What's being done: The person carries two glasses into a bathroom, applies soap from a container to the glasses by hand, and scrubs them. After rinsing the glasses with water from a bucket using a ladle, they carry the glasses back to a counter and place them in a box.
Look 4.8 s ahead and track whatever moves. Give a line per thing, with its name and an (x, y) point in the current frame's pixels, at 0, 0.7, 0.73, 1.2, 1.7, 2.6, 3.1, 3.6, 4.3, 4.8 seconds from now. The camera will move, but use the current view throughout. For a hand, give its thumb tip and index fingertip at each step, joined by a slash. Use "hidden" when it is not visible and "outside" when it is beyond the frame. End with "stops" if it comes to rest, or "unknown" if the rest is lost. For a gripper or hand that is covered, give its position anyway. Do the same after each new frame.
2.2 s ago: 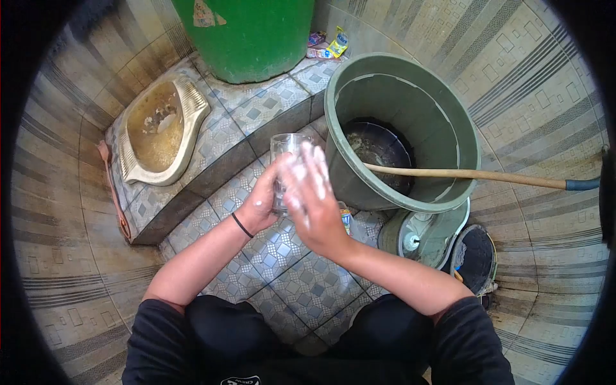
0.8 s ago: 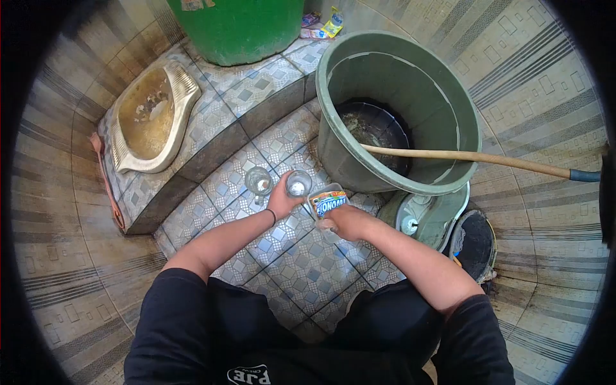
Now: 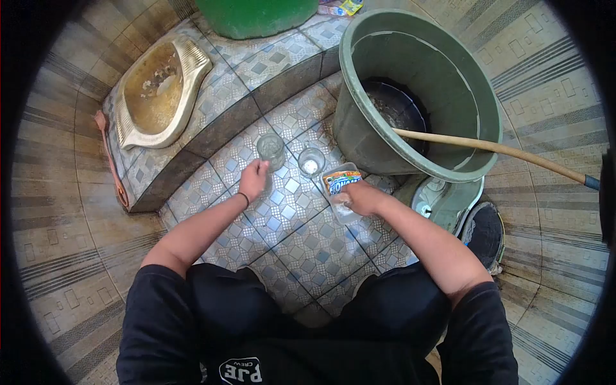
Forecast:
patterned glass mug with handle: (270, 151) (264, 124) (265, 126) (273, 152) (264, 125) (275, 132) (302, 147) (313, 155) (313, 163) (316, 171)
soapy pinkish sponge: (341, 198) (333, 176) (333, 174) (332, 177) (338, 174) (320, 139) (311, 150) (301, 157) (306, 166) (325, 159)
left hand: (268, 162)/(262, 170) (265, 132)/(252, 132) (260, 126)/(247, 128) (238, 114)/(231, 127) (268, 95)/(250, 102) (252, 103)/(240, 121) (273, 131)/(258, 144) (311, 178)/(299, 183) (311, 206)/(296, 193) (290, 164)/(276, 166)
right hand: (344, 203)/(342, 199) (331, 175)/(336, 174) (331, 173)/(336, 174) (340, 180)/(337, 172) (343, 181)/(342, 168) (326, 162)/(337, 134) (308, 181)/(316, 177) (292, 209)/(291, 185) (293, 207)/(275, 158) (309, 221)/(306, 206)

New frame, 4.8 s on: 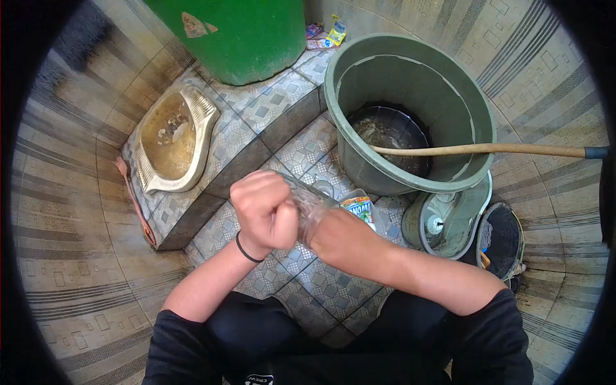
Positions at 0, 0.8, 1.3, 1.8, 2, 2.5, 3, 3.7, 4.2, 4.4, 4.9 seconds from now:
patterned glass mug with handle: (306, 205) (314, 215) (317, 236) (312, 203) (310, 202) (315, 208) (293, 160) (295, 158) (305, 179) (310, 161) (285, 157)
soapy pinkish sponge: (317, 192) (343, 178) (328, 191) (314, 203) (310, 207) (312, 163) (294, 188) (297, 190) (328, 194) (343, 188) (294, 182)
left hand: (286, 202)/(276, 204) (308, 172)/(299, 191) (323, 196)/(296, 212) (304, 197)/(290, 212) (290, 159)/(278, 190) (290, 159)/(294, 177) (251, 154)/(259, 166) (253, 145)/(253, 171) (266, 146)/(283, 145) (329, 184)/(311, 139) (269, 144)/(313, 144)
right hand: (315, 248)/(312, 234) (317, 164)/(338, 191) (308, 274)/(318, 253) (299, 247)/(294, 226) (301, 233)/(317, 218) (314, 189)/(313, 178) (290, 234)/(277, 213) (305, 212)/(296, 192) (288, 208)/(295, 167) (298, 195)/(327, 160) (295, 217)/(281, 191)

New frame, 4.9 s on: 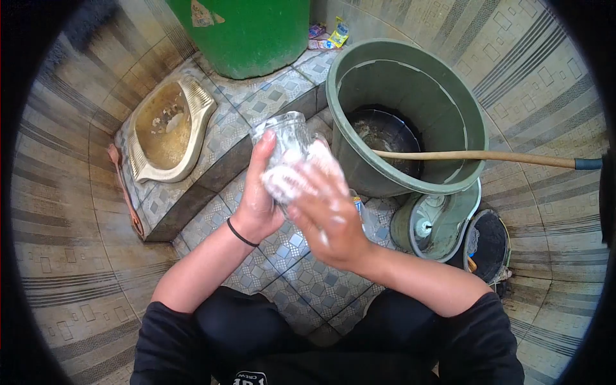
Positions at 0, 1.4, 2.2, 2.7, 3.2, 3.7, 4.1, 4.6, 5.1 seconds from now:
patterned glass mug with handle: (287, 149) (284, 154) (310, 174) (291, 164) (325, 214) (297, 170) (316, 187) (319, 198) (316, 182)
soapy pinkish sponge: (296, 173) (275, 198) (366, 153) (336, 187) (348, 165) (361, 143) (324, 190) (318, 203) (344, 180)
left hand: (272, 135)/(314, 139) (254, 141)/(306, 149) (331, 175)/(324, 153) (280, 145)/(306, 140) (331, 213)/(307, 167) (309, 190)/(279, 136) (319, 192)/(319, 159) (315, 201)/(330, 178) (325, 208)/(323, 162)
right hand: (296, 208)/(283, 181) (283, 236)/(267, 209) (351, 135)/(349, 154) (316, 168)/(326, 131) (335, 160)/(299, 171) (365, 159)/(361, 132) (330, 200)/(326, 183) (310, 230)/(301, 205) (312, 189)/(318, 172)

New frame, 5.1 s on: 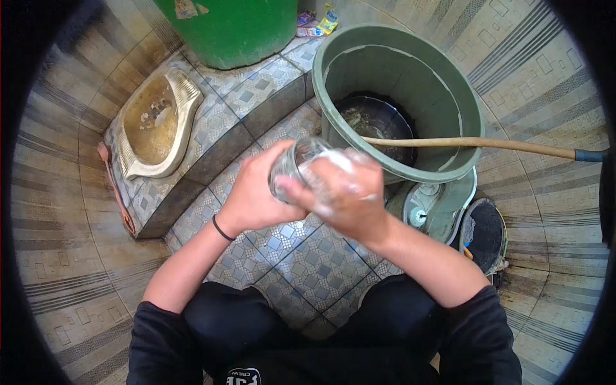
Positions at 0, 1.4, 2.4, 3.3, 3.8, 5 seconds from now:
patterned glass mug with handle: (300, 171) (265, 184) (253, 178) hidden (131, 10) outside
soapy pinkish sponge: (332, 168) (338, 209) hidden (342, 216) stops
left hand: (310, 199)/(307, 150) (268, 174)/(265, 172) (236, 151)/(276, 157) unknown
right hand: (295, 179)/(301, 161) (333, 214)/(333, 198) (302, 74)/(294, 102) unknown

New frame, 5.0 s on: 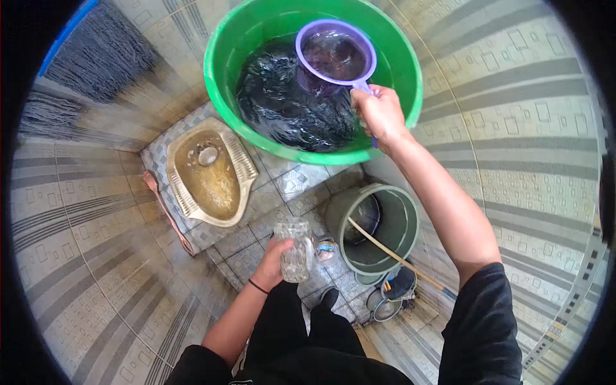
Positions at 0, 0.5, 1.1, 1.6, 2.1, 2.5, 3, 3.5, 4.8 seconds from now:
patterned glass mug with handle: (294, 249) (322, 285) (323, 238) (324, 239) (324, 240) (324, 238) (321, 234) (326, 235) (327, 237)
purple plastic water ladle: (335, 55) (411, 225) (374, 248) (366, 248) (352, 253) (346, 254) stops
left hand: (288, 240)/(304, 234) (316, 275)/(331, 269) (320, 232)/(330, 228) (323, 232)/(331, 232) (324, 232)/(333, 232) (324, 230)/(333, 230) (326, 237)/(326, 227) (328, 247)/(325, 225) (328, 248)/(325, 226)
right hand: (355, 97)/(356, 106) (426, 242)/(423, 247) (382, 253)/(378, 255) (372, 256)/(372, 258) (362, 259)/(367, 261) (357, 260)/(364, 261) stops

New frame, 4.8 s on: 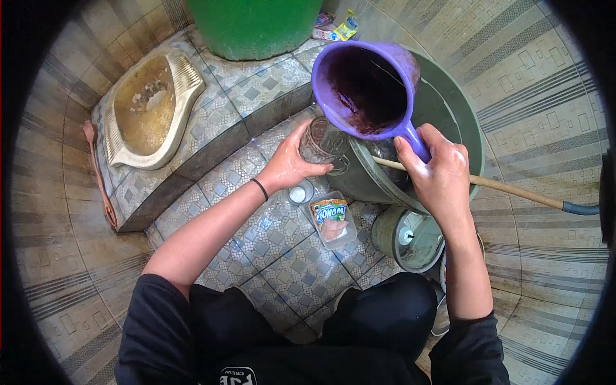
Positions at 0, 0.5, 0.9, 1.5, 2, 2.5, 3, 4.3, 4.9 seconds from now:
patterned glass mug with handle: (323, 142) (319, 140) (311, 161) (315, 138) (316, 136) (316, 152) (303, 147) (311, 129) (307, 146)
purple plastic water ladle: (367, 90) (365, 92) (361, 94) (363, 92) (359, 90) (379, 74) (380, 120) (405, 90) (367, 83)
left hand: (331, 167)/(315, 120) (327, 164)/(314, 120) (310, 132)/(329, 153) (331, 159)/(322, 125) (319, 152)/(305, 106) (309, 134)/(331, 144) (291, 121)/(324, 142) (324, 141)/(305, 114) (300, 119)/(324, 143)
right hand: (401, 143)/(418, 148) (401, 149)/(419, 153) (399, 151)/(418, 157) (401, 152)/(420, 158) (391, 166)/(413, 171) (402, 152)/(421, 158) (400, 139)/(399, 136) (439, 132)/(441, 152) (416, 135)/(432, 146)

